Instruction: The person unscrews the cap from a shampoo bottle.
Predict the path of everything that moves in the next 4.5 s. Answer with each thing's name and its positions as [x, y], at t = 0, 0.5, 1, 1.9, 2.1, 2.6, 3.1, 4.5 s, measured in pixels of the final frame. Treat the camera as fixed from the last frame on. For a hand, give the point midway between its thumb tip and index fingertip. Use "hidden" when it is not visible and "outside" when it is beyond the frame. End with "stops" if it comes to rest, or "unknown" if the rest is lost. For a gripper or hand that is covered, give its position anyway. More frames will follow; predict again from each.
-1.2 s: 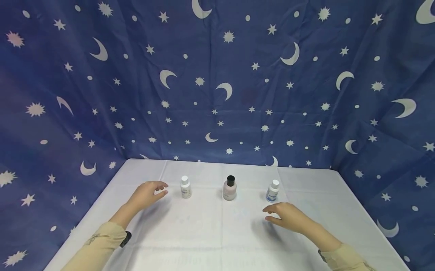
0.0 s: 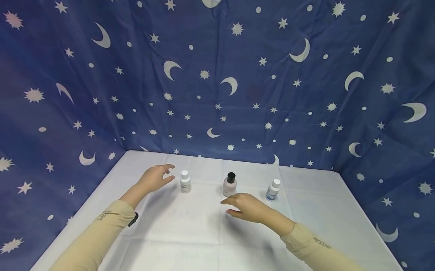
left hand: [174, 172] [177, 170] [182, 171] [186, 173] [186, 173] [187, 174] [187, 174] [187, 181]
right hand: [224, 208] [211, 200] [202, 196] [194, 188] [194, 186] [189, 184] [187, 185] [187, 191]

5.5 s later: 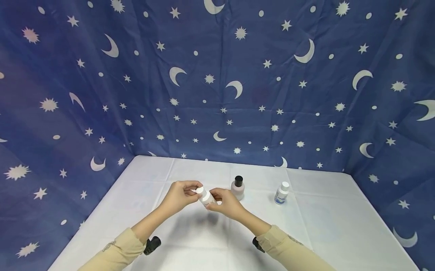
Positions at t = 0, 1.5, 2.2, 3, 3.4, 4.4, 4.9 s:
small white bottle with pale label: [207, 199] [217, 207] [220, 213] [223, 208] [226, 209] [227, 214] [227, 215]
white screw cap: [200, 191] [208, 199] [209, 206] [214, 199] [216, 200] [217, 207] [216, 207]
left hand: [201, 192] [210, 197] [213, 206] [218, 199] [221, 200] [216, 207] [218, 207]
right hand: [205, 201] [215, 209] [215, 214] [218, 208] [220, 209] [223, 214] [223, 216]

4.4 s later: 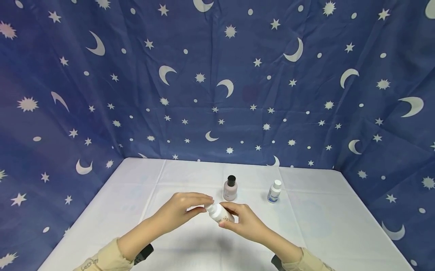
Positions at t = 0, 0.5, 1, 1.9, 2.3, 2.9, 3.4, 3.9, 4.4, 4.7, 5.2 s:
left hand: [208, 207] [210, 208] [209, 208] [208, 200] [208, 207] [211, 207] [211, 206] [210, 196] [208, 204] [210, 207] [211, 209]

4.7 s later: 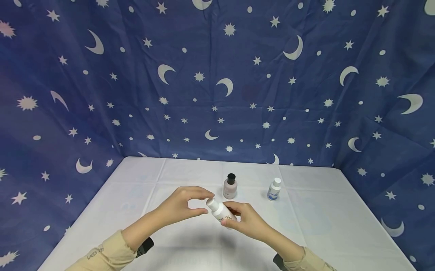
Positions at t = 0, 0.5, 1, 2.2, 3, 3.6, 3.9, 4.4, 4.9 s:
left hand: [210, 205] [211, 207] [211, 207] [210, 204] [210, 203] [210, 196] [211, 198] [207, 204] [207, 202]

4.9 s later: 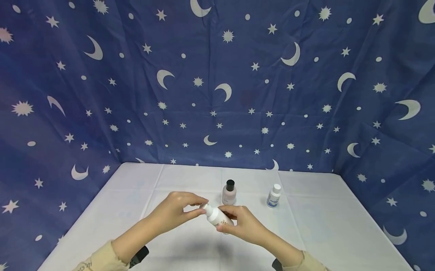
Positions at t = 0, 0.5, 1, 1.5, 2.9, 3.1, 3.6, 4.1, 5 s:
small white bottle with pale label: [219, 218] [218, 218] [217, 217] [215, 215] [211, 212] [212, 212] [211, 211] [210, 210] [204, 217]
white screw cap: [207, 209] [204, 209] [204, 209] [204, 206] [199, 204] [200, 203] [198, 203] [195, 201] [186, 202]
left hand: [206, 209] [204, 209] [204, 210] [203, 206] [202, 196] [201, 202] [198, 204] [196, 203] [188, 201]

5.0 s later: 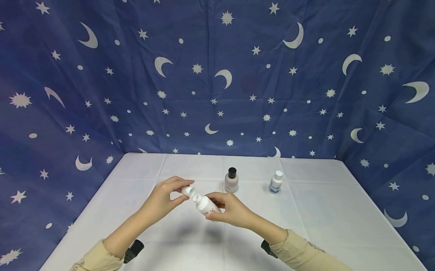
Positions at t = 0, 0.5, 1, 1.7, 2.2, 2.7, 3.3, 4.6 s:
small white bottle with pale label: [206, 205] [205, 214] [198, 221] [189, 220] [185, 218] [183, 215] [183, 210] [188, 182]
white screw cap: [188, 191] [184, 190] [180, 186] [179, 182] [178, 180] [179, 179] [180, 178] [175, 207]
left hand: [190, 191] [186, 192] [182, 189] [181, 183] [180, 180] [180, 180] [182, 180] [176, 208]
right hand: [203, 208] [201, 217] [195, 224] [186, 223] [183, 219] [182, 215] [181, 212] [185, 181]

